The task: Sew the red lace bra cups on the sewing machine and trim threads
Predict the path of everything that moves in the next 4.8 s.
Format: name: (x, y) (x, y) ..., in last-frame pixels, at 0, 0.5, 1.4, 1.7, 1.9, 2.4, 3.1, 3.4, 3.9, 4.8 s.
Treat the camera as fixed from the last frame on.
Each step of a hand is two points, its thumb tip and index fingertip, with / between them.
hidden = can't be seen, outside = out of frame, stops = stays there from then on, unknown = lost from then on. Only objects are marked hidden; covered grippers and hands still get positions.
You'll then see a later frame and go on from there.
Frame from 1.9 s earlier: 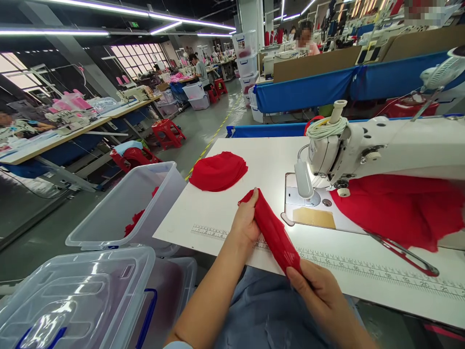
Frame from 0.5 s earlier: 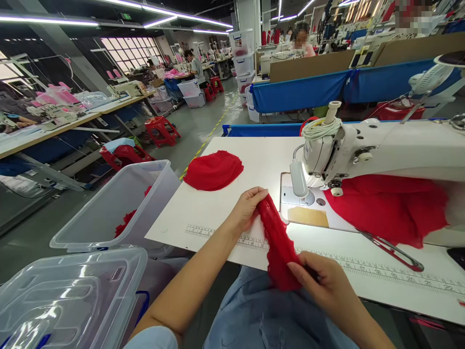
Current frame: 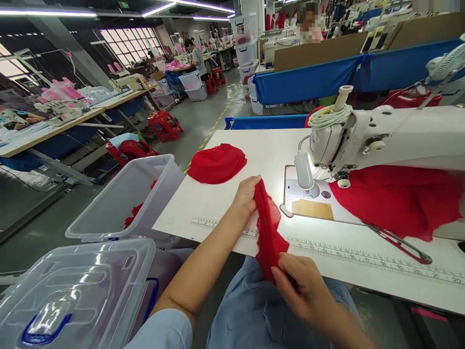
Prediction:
red lace bra cup: (268, 233) (294, 230) (293, 213) (296, 211) (298, 208) (295, 203) (283, 212) (288, 217) (347, 228) (395, 198)
left hand: (266, 173)/(257, 181) (285, 215)/(293, 213) (278, 186)/(285, 191) (286, 182)/(286, 185) (285, 181)/(287, 183) (281, 178)/(280, 181) (274, 179)/(274, 184) (275, 181)/(274, 185) (354, 212)/(346, 213) (383, 183)/(372, 172)
right hand: (274, 265)/(294, 288) (302, 208)/(301, 225) (314, 218)/(313, 216) (319, 213)/(313, 217) (334, 208)/(320, 222) (326, 206)/(316, 220) (291, 238)/(303, 258) (302, 242)/(313, 265) (357, 259)/(353, 242) (448, 206)/(442, 195)

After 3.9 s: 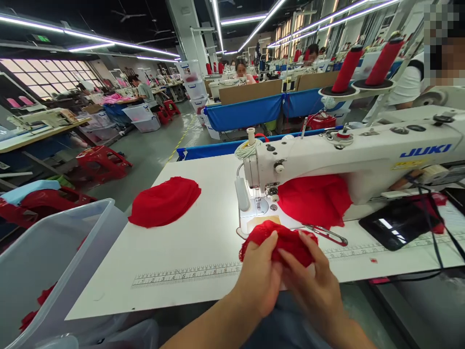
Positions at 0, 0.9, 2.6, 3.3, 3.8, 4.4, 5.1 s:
red lace bra cup: (282, 242) (319, 201) hidden hidden hidden hidden hidden
red lace bra cup: hidden hidden (183, 237) (232, 267) (240, 270) (242, 278) (252, 287)
left hand: (281, 227)/(279, 228) (308, 191)/(301, 183) (189, 256)/(189, 244) (213, 274)/(212, 261) (225, 294)/(225, 279) (240, 288)/(249, 282) (280, 342)/(249, 347)
right hand: (296, 268)/(289, 254) (345, 200)/(341, 192) (250, 293)/(235, 300) (250, 238)/(238, 256) (257, 244)/(252, 237) (254, 225)/(254, 229) (239, 225)/(249, 238)

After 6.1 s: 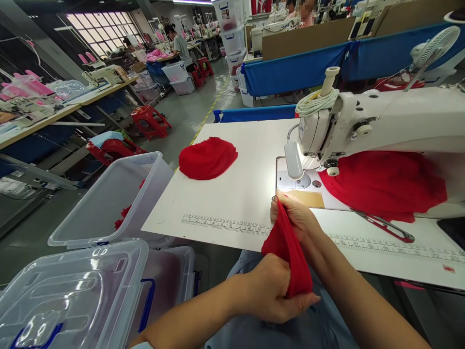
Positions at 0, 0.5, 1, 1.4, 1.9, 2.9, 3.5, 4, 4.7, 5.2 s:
red lace bra cup: (290, 250) (260, 228) (273, 223) (265, 223) (260, 219) (270, 217) (283, 225) (285, 226) (309, 219) (311, 228)
left hand: (318, 300)/(285, 298) (254, 189)/(253, 204) (253, 184)/(253, 200) (250, 178)/(247, 192) (248, 175)/(243, 185) (269, 200)/(268, 210) (282, 203)/(284, 205) (283, 196)/(282, 198) (301, 241)/(296, 202) (301, 205)/(298, 210)
right hand: (270, 188)/(282, 200) (292, 209)/(261, 221) (277, 227)/(273, 215) (265, 233)/(259, 229) (260, 232)/(264, 252) (290, 227)/(293, 224) (289, 216)/(296, 218) (294, 222)/(288, 221) (303, 215)/(293, 213) (314, 213)/(302, 211)

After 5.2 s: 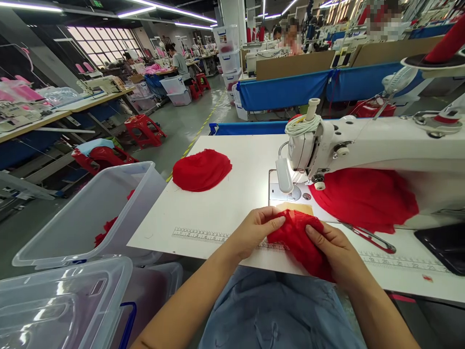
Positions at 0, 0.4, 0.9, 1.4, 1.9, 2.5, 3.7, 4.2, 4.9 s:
red lace bra cup: (302, 241) (303, 233) (303, 228) (279, 217) (266, 206) (267, 205) (261, 236) (279, 230) (289, 222)
left hand: (292, 219)/(289, 223) (292, 221)/(294, 213) (297, 214)/(299, 216) (250, 193)/(258, 198) (255, 187)/(259, 189) (257, 187)/(261, 190) (255, 182)/(254, 192) (260, 189)/(260, 200) (274, 189)/(277, 199)
right hand: (304, 226)/(293, 224) (309, 215)/(298, 213) (307, 211)/(298, 211) (295, 216)/(284, 212) (294, 200)/(286, 197) (298, 200)/(291, 201) (272, 282)/(271, 300) (300, 259)/(299, 275) (318, 244)/(322, 256)

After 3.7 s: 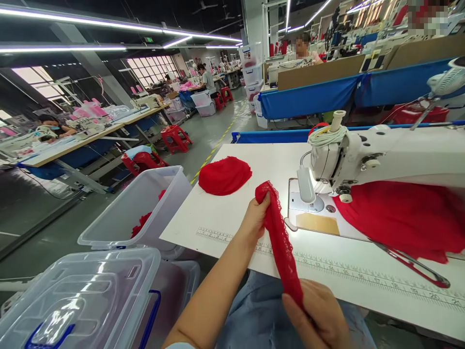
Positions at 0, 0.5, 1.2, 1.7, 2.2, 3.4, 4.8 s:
red lace bra cup: (280, 242) (299, 238) (310, 232) (308, 223) (306, 223) (301, 218) (302, 224)
left hand: (275, 189)/(274, 199) (281, 196)/(280, 207) (295, 196)/(298, 207) (310, 202)/(310, 213) (311, 208)/(312, 213) (317, 220)/(313, 214) (313, 218)/(310, 217)
right hand: (292, 290)/(290, 309) (322, 271)/(321, 289) (343, 259)/(348, 274) (326, 226)/(325, 222) (325, 223)/(322, 221) (324, 221)/(316, 216) (321, 221)/(315, 219)

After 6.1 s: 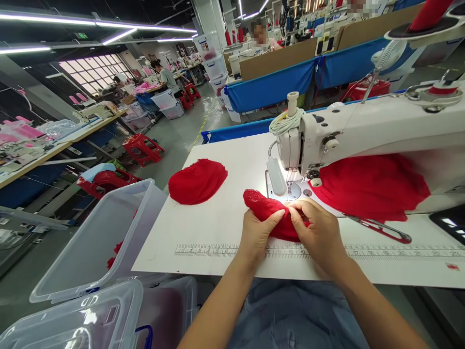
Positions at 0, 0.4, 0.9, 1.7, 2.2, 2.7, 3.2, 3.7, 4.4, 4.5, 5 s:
red lace bra cup: (275, 214) (275, 214) (277, 217) (279, 227) (283, 229) (284, 240) (270, 237) (276, 240) (299, 245) stops
left hand: (286, 210)/(281, 207) (287, 210)/(282, 206) (278, 206)/(279, 206) (275, 199)/(274, 211) (293, 209)/(287, 216) (282, 202)/(275, 210) (266, 198)/(262, 203) (268, 198)/(268, 210) (284, 211)/(281, 211) (286, 213)/(282, 213) (280, 201)/(276, 209)
right hand: (293, 209)/(289, 215) (296, 207)/(290, 213) (296, 208)/(292, 216) (296, 227)/(298, 237) (296, 227)/(297, 237) (288, 237)/(299, 259) (286, 265)/(299, 289) (291, 262)/(305, 284) (322, 239)/(332, 259) (324, 239)/(333, 257) (323, 242)/(329, 256)

